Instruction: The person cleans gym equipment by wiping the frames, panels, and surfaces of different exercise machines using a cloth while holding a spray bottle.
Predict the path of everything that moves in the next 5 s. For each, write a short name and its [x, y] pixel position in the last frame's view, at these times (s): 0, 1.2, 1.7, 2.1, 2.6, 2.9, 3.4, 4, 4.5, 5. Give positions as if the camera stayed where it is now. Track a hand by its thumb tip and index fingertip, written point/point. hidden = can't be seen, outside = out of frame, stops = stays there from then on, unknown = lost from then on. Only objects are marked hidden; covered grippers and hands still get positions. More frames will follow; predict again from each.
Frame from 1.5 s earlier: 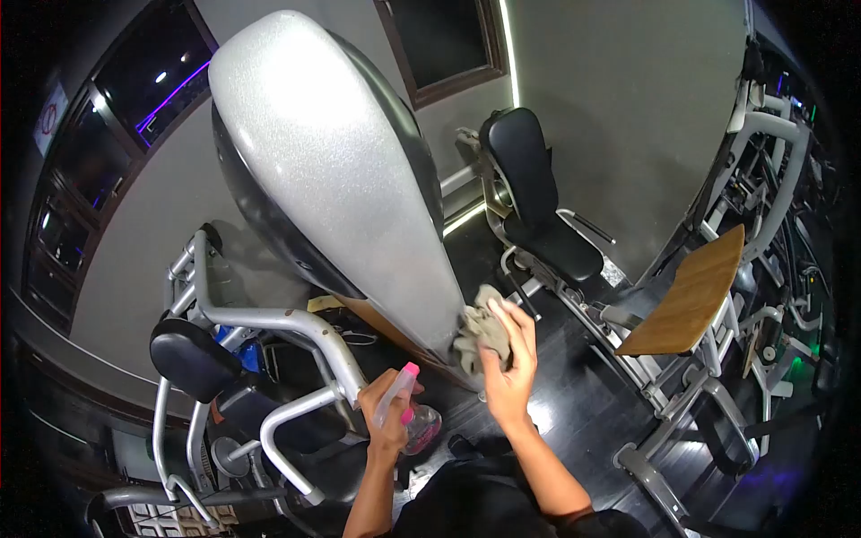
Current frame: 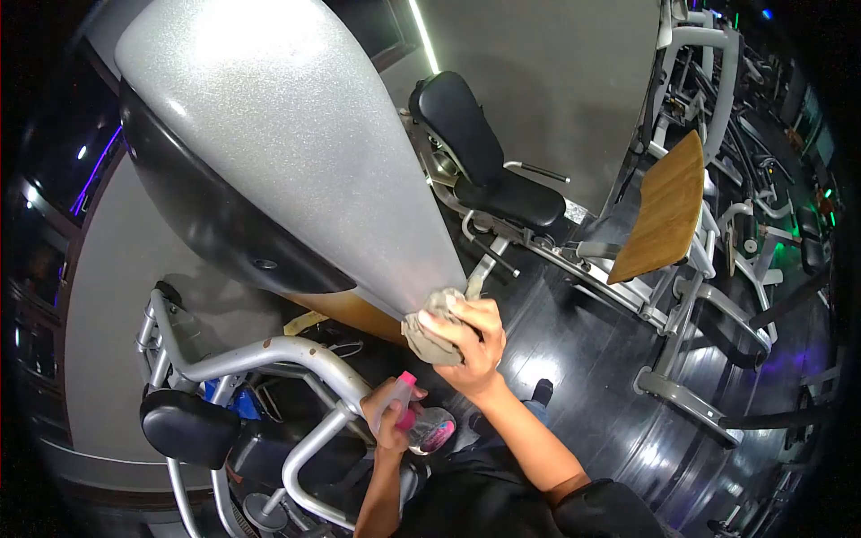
left hand: [395, 399]/[418, 388] [426, 394]/[431, 393] [433, 394]/[433, 392] [435, 390]/[436, 390] [436, 388]/[435, 388] [433, 385]/[434, 387] [428, 383]/[430, 387] [441, 385]/[431, 388] stops
right hand: [427, 330]/[423, 314] [473, 352]/[474, 338] [465, 287]/[466, 263] [486, 329]/[487, 320] [471, 331]/[477, 313] [475, 354]/[484, 344] [466, 352]/[465, 349] [481, 343]/[481, 343] [487, 331]/[484, 317] [486, 331]/[485, 319]

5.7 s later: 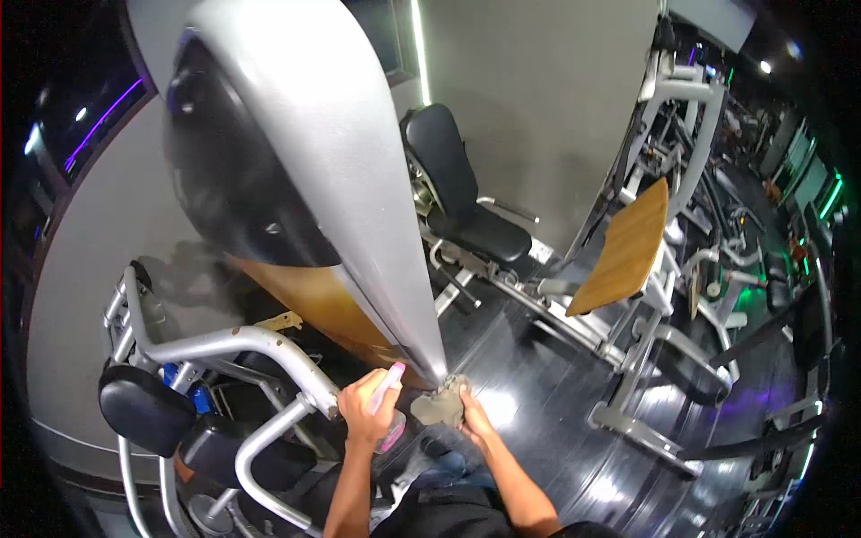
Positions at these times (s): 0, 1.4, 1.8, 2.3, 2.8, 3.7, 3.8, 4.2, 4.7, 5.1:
left hand: [396, 379]/[394, 384] [82, 282]/[114, 259] [91, 182]/[122, 187] [117, 149]/[140, 154] [102, 169]/[131, 151] [105, 185]/[133, 171] [103, 185]/[131, 172] stops
right hand: [464, 381]/[449, 383] [188, 269]/[172, 226] [142, 119]/[114, 110] [166, 96]/[148, 87] [171, 62]/[172, 50] [167, 88]/[158, 81] [176, 94]/[167, 88] [164, 133]/[163, 123] [173, 160]/[167, 153] [177, 192]/[172, 182]

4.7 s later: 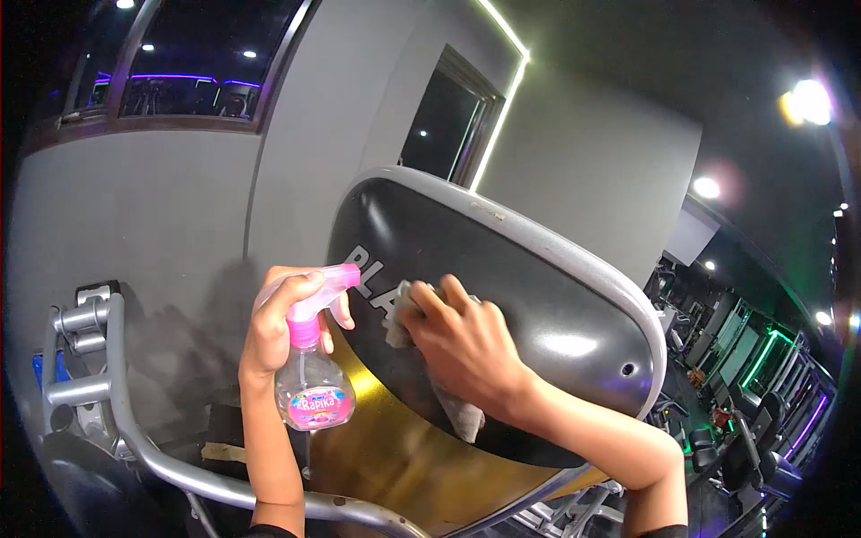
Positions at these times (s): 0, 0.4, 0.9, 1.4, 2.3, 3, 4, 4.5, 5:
left hand: [311, 272]/[350, 291] [310, 277]/[354, 293] [296, 286]/[343, 303] [335, 293]/[375, 313] [363, 298]/[401, 305] [373, 298]/[405, 320] [373, 299]/[417, 312] [376, 294]/[414, 336] [373, 296]/[413, 331]
right hand: [426, 329]/[418, 315] [426, 370]/[411, 350] [459, 433]/[440, 414] [420, 397]/[408, 367] [484, 373]/[467, 350] [524, 282]/[519, 287] [502, 293]/[501, 268] [561, 353]/[567, 316] [500, 398]/[492, 374]

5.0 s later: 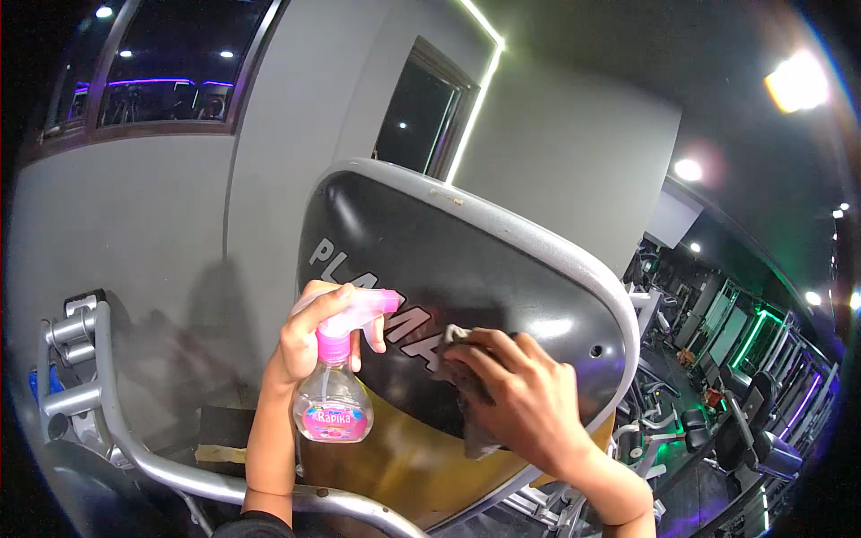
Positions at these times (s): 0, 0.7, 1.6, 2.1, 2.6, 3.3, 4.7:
left hand: [340, 283]/[383, 317] [345, 282]/[382, 319] [361, 303]/[402, 325] [378, 313]/[416, 337] [382, 306]/[413, 338] [412, 316]/[433, 354] [413, 323]/[433, 354]
right hand: [474, 381]/[464, 357] [454, 432]/[428, 407] [518, 441]/[509, 411] [479, 448]/[449, 422] [468, 373]/[466, 346] [496, 324]/[498, 303] [524, 354]/[525, 322]

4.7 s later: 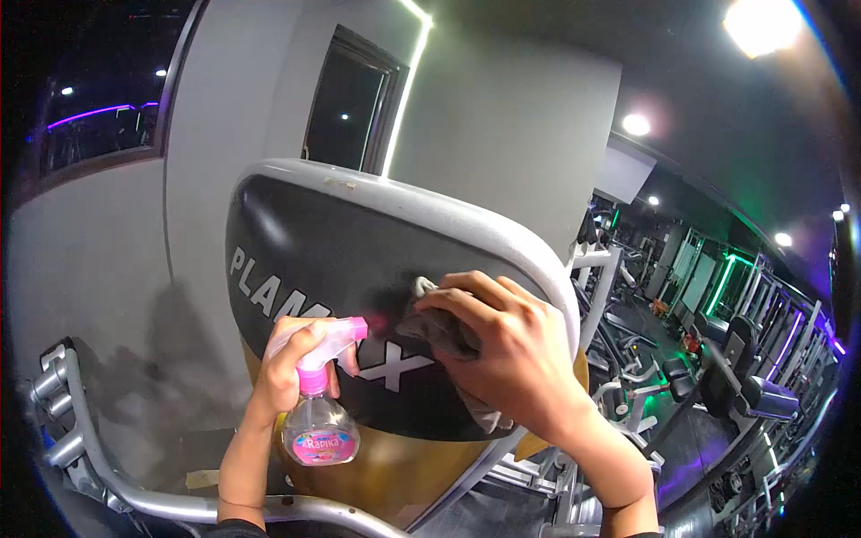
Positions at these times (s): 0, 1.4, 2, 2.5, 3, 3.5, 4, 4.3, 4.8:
left hand: [316, 322]/[353, 350] [323, 323]/[362, 339] [321, 326]/[364, 349] [358, 374]/[388, 390] [400, 407]/[412, 411] [366, 381]/[393, 389] [364, 373]/[387, 390] [372, 369]/[401, 382] [388, 359]/[415, 376]
right hand: [442, 339]/[434, 304] [421, 447]/[408, 422] [411, 457]/[402, 435] [454, 435]/[465, 414] [469, 452]/[481, 433] [460, 440]/[459, 413] [458, 407]/[455, 378] [523, 371]/[522, 338] [540, 347]/[543, 306]

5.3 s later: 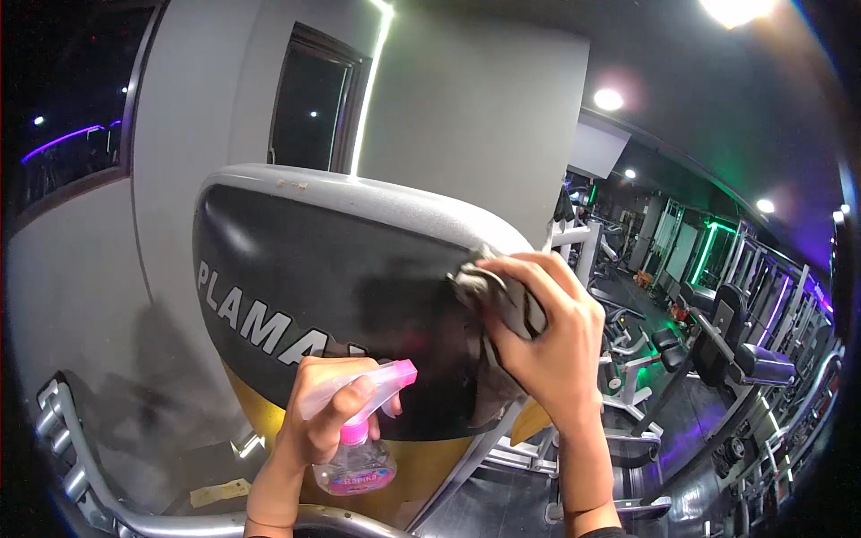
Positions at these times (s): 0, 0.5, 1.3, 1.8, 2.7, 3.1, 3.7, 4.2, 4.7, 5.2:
left hand: [364, 379]/[395, 392] [400, 395]/[418, 410] [412, 399]/[429, 403] [415, 399]/[425, 412] [423, 414]/[427, 415] [405, 480]/[397, 488] [377, 483]/[377, 485] [357, 489]/[366, 488] [334, 507]/[345, 503] [316, 513]/[324, 508]
right hand: [493, 309]/[489, 269] [520, 385]/[537, 356] [483, 410]/[488, 387] [494, 407]/[515, 383] [467, 449]/[485, 432] [476, 476]/[486, 456] [430, 479]/[439, 462] [423, 465]/[431, 445] [404, 475]/[397, 458] [368, 482]/[352, 466]

